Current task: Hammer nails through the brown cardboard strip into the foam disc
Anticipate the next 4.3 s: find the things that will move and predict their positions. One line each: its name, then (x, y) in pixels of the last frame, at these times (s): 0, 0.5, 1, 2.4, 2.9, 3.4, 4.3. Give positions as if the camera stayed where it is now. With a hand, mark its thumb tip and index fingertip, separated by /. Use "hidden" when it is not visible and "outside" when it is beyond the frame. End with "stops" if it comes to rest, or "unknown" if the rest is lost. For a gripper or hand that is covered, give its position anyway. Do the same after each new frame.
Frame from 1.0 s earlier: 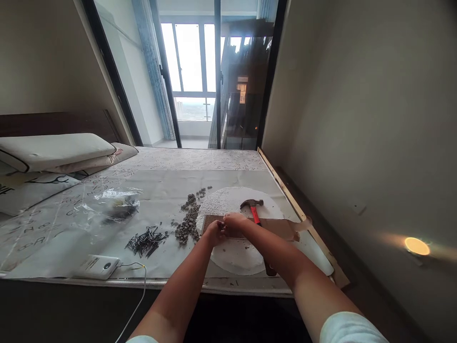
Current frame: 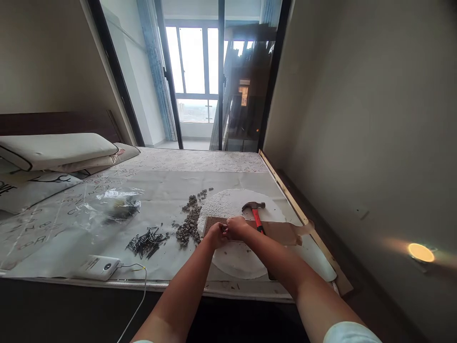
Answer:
right hand: (223, 235)/(230, 229) (226, 234)/(229, 229) (227, 234)/(230, 230) (225, 234)/(234, 231) (235, 224)/(231, 225) (236, 223)/(232, 223) (228, 226)/(229, 223)

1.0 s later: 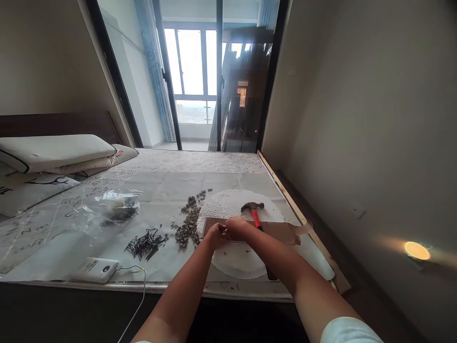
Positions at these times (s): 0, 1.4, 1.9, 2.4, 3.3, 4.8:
right hand: (226, 235)/(229, 231) (225, 235)/(233, 232) (234, 224)/(231, 225) (235, 224)/(231, 224) (227, 226)/(228, 223) (225, 234)/(226, 228)

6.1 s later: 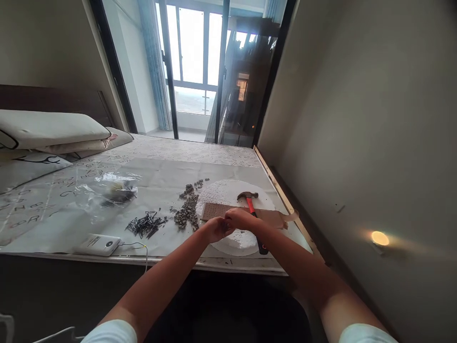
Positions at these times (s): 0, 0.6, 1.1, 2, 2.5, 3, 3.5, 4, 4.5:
small bunch of dark nails: hidden (218, 235) (198, 234) (187, 238) (186, 234) (186, 229) (185, 232) (184, 237) (184, 237)
left hand: (227, 222)/(229, 218) (222, 239)/(224, 231) (201, 236)/(201, 230) (192, 242)/(192, 234) (190, 235)/(191, 230) (190, 232)/(190, 230) (187, 235)/(187, 232) (184, 221)/(188, 216) (208, 221)/(209, 220)
right hand: (228, 221)/(227, 224) (234, 239)/(228, 236) (229, 257)/(228, 253) (203, 261)/(207, 254) (214, 280)/(216, 272) (233, 285)/(232, 279) (241, 288)/(238, 283) (265, 252)/(269, 244) (261, 235)/(262, 227)

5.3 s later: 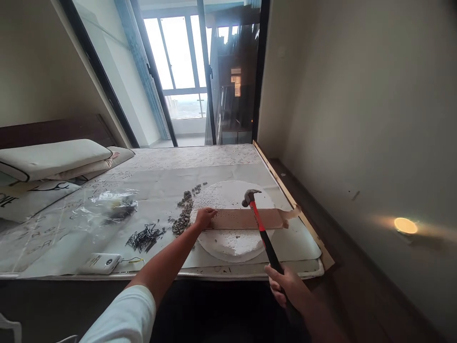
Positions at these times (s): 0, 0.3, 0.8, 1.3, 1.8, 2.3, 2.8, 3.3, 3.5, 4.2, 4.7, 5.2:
claw hammer with red and black handle: (266, 242) (269, 243) (271, 252) (245, 244) (234, 244) (236, 233) (233, 233) (229, 241) (232, 234) (232, 234) (231, 241) (235, 231)
right hand: (262, 265)/(270, 275) (273, 273)/(280, 284) (274, 286)/(280, 296) (238, 270)/(251, 281) (222, 261)/(234, 265) (223, 262)/(231, 265) (223, 263)/(231, 266) (220, 266)/(228, 268) (223, 265)/(229, 266) (223, 265)/(230, 266) (224, 267)/(230, 269) (226, 263)/(231, 264)

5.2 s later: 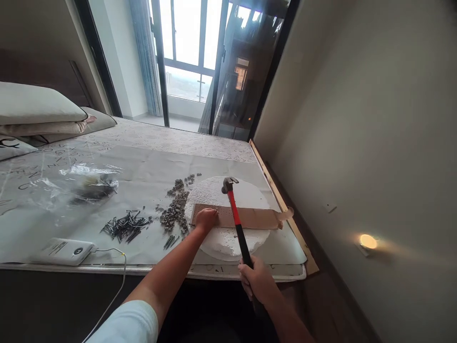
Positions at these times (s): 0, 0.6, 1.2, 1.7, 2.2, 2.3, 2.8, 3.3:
claw hammer with red and black handle: (240, 232) (237, 237) (241, 233) (235, 241) (235, 242) (235, 239) (229, 249) (242, 259)
left hand: (216, 213)/(215, 219) (217, 212)/(217, 216) (216, 213)/(216, 217) (216, 213)/(216, 216) (214, 215)/(211, 204) (214, 215)/(211, 203) (209, 210)/(211, 206) (164, 236)/(165, 237)
right hand: (236, 268)/(240, 269) (237, 271)/(241, 272) (237, 268)/(240, 269) (236, 274)/(239, 274) (234, 274)/(237, 275) (234, 274)/(237, 274) (231, 279)/(234, 277) (241, 297)/(243, 298)

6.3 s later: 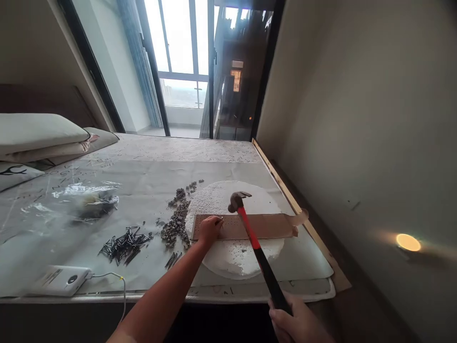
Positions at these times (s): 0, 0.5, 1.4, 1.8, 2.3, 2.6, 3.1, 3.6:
claw hammer with red and black handle: (260, 256) (251, 248) (242, 263) (241, 256) (241, 258) (245, 252) (239, 265) (247, 251)
right hand: (268, 310)/(272, 315) (251, 300)/(256, 304) (244, 307)/(252, 314) (239, 306)/(247, 310) (239, 308)/(248, 313) (242, 309)/(248, 311) (241, 312)/(249, 316) (245, 308)/(250, 309)

